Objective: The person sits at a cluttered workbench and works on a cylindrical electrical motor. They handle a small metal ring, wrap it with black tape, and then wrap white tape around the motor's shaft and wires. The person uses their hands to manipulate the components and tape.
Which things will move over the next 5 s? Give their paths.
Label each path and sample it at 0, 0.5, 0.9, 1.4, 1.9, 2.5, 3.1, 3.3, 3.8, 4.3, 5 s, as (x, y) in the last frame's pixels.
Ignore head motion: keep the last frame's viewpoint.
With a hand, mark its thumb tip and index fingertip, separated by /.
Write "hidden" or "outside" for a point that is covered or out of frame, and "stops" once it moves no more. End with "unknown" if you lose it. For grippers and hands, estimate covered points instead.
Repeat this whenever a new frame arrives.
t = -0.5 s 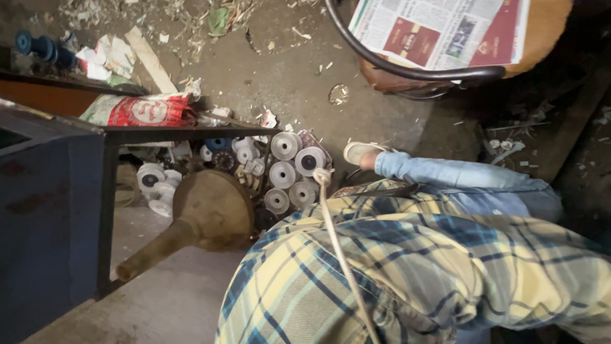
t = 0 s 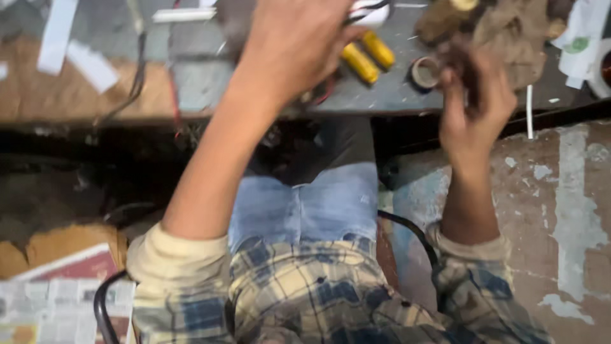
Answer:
brown cylindrical electric motor: (243, 19) (236, 0) outside outside outside outside outside outside outside outside outside
black electrical tape roll: (426, 74) (414, 71) (327, 81) (326, 48) hidden hidden hidden hidden hidden hidden (330, 49)
white cylindrical capacitor: (368, 11) (345, 21) (343, 17) (336, 15) (322, 22) (318, 23) (315, 26) (316, 27) (317, 29) (326, 29) (332, 21)
bunch of red, white and black lead wires: hidden (325, 28) (323, 23) (319, 19) (304, 20) (309, 15) hidden hidden hidden hidden hidden
left hand: (363, 37)/(355, 10) (334, 45)/(322, 16) (336, 36)/(324, 9) (320, 35)/outside (318, 36)/(308, 6) (315, 37)/(311, 10) (317, 40)/outside (318, 38)/outside (320, 39)/(315, 10) (323, 34)/(316, 10) (325, 41)/outside
right hand: (450, 70)/(461, 47) (406, 93)/(415, 64) (346, 78)/(351, 66) (315, 40)/(335, 26) (307, 44)/(332, 40) (303, 44)/(329, 31) (297, 52)/(327, 35) (296, 45)/(325, 37) (298, 46)/(325, 39) (311, 61)/(333, 52) (323, 52)/(335, 44)

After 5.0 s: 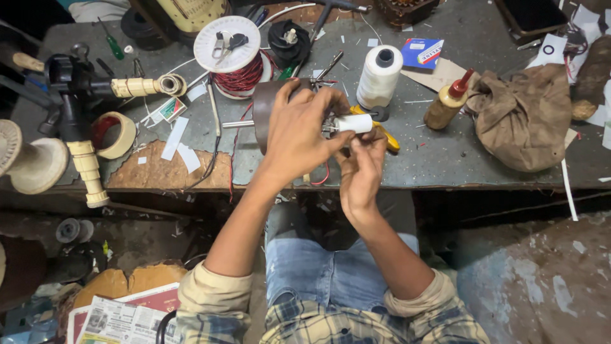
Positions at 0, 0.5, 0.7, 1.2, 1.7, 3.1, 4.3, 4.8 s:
brown cylindrical electric motor: (280, 113) (281, 114) (284, 114) (294, 107) (300, 100) (300, 101) stops
black electrical tape roll: (361, 140) (359, 148) (358, 148) (383, 148) (406, 106) (392, 70) (371, 70) (364, 77)
white cylindrical capacitor: (354, 123) (356, 124) (359, 123) (371, 116) (381, 105) (379, 97) (374, 101) (375, 104)
left hand: (350, 137)/(340, 105) (350, 138)/(336, 99) (356, 135)/(339, 96) (375, 127)/(353, 85) (384, 107)/(378, 91) (392, 101)/(360, 60) (371, 117)/(365, 81) (368, 117)/(363, 87)
right hand: (355, 142)/(366, 135) (353, 149)/(371, 148) (362, 157)/(381, 158) (383, 170)/(409, 179) (405, 131)/(425, 129) (398, 92)/(404, 60) (388, 89)/(374, 54) (375, 74)/(361, 53)

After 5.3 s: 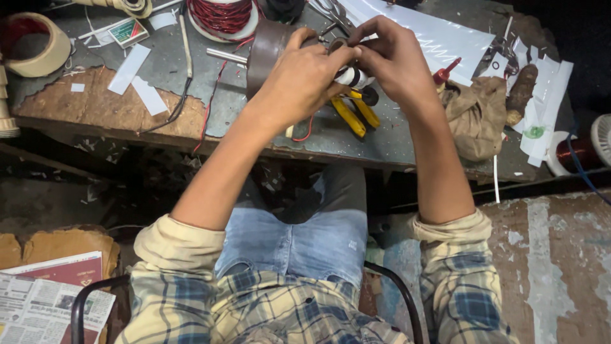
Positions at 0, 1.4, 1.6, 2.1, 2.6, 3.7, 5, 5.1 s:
brown cylindrical electric motor: (277, 59) (266, 57) (266, 57) (261, 65) (256, 67) (266, 73) (263, 69) (270, 61)
black electrical tape roll: (342, 51) (314, 110) (310, 116) (318, 119) (322, 126) (385, 96) (365, 66) (363, 69)
white cylindrical capacitor: (354, 76) (338, 87) (337, 91) (339, 96) (338, 102) hidden (349, 103) (347, 101)
left hand: (343, 86)/(354, 50) (330, 98)/(338, 68) (325, 101)/(334, 74) (325, 104)/(337, 79) (320, 108)/(337, 82) (334, 99)/(343, 81) (329, 106)/(340, 79) (331, 107)/(344, 78)
right hand: (353, 50)/(354, 41) (310, 103)/(309, 94) (308, 107)/(305, 104) (316, 126)/(312, 121) (317, 142)/(318, 130) (371, 110)/(384, 103) (359, 82)/(361, 70) (357, 86)/(361, 71)

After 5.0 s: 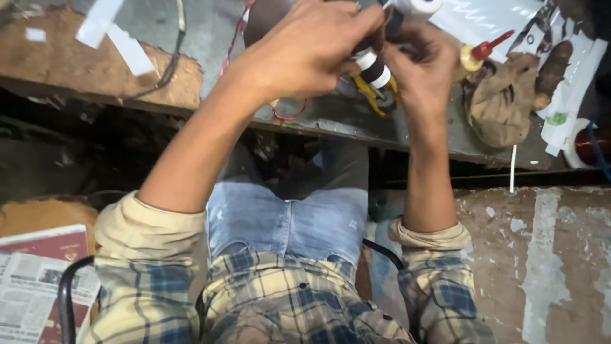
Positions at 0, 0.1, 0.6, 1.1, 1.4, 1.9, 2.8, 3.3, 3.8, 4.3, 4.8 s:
brown cylindrical electric motor: (272, 19) (281, 8) (285, 1) (274, 14) (269, 20) (276, 4) hidden hidden hidden hidden hidden
black electrical tape roll: (391, 24) (388, 28) (370, 50) (352, 72) (342, 85) (357, 94) (350, 89) (350, 89) (350, 100) (364, 105) (408, 60)
white cylindrical capacitor: (372, 70) (371, 68) (365, 66) (369, 74) (368, 74) (367, 68) (375, 71) (376, 70) (377, 69) (378, 68) (393, 59)
bunch of red, white and black lead wires: hidden hidden hidden hidden hidden hidden hidden hidden hidden (364, 50) (395, 30)
left hand: (347, 71)/(366, 38) (349, 73)/(371, 37) (347, 80)/(372, 49) (357, 88)/(373, 50) (348, 81)/(372, 46) (348, 81)/(367, 44) (344, 69)/(347, 64) unknown
right hand: (382, 44)/(386, 28) (378, 48)/(385, 31) (373, 64)/(373, 50) (360, 84)/(382, 63) (351, 84)/(376, 68) (333, 127)/(356, 101) (350, 91)/(360, 76) (348, 101)/(365, 81) (350, 113)/(365, 87) (343, 128)/(389, 99) (395, 82)/(426, 47)

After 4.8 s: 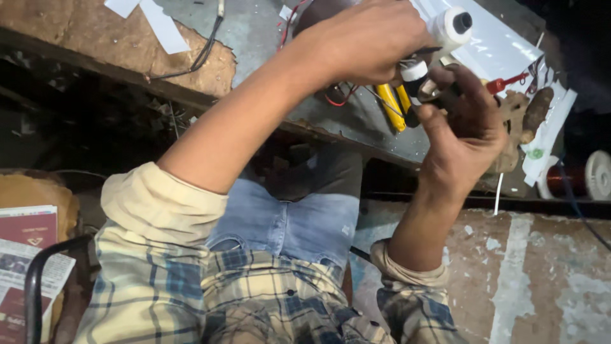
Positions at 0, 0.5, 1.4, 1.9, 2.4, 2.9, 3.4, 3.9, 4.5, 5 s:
black electrical tape roll: (441, 86) (470, 65) (448, 71) (448, 69) (441, 70) (432, 66) (429, 65) (429, 64) (427, 63) (430, 59)
white cylindrical capacitor: (416, 81) (420, 83) (401, 81) (398, 81) (406, 99) (398, 96) (398, 96) (395, 92) (396, 91) (400, 98)
bunch of red, white and black lead wires: (420, 54) (419, 57) (377, 54) (394, 63) (412, 88) (403, 84) (411, 84) (408, 82) (403, 84) (418, 84)
left hand: (398, 61)/(419, 52) (399, 65)/(414, 55) (344, 96)/(330, 52) (387, 80)/(398, 53) (423, 90)/(454, 62) (349, 141)/(412, 75) (409, 87)/(423, 77) (429, 72)/(453, 64) (392, 87)/(392, 82) (429, 83)/(436, 68)
right hand: (425, 104)/(461, 78) (437, 85)/(461, 76) (411, 83)/(437, 71) (410, 84)/(436, 71) (424, 98)/(438, 76) (432, 93)/(421, 87) (435, 92)/(422, 87) (431, 92)/(421, 90) (425, 88)/(422, 82) (424, 101)/(422, 81)

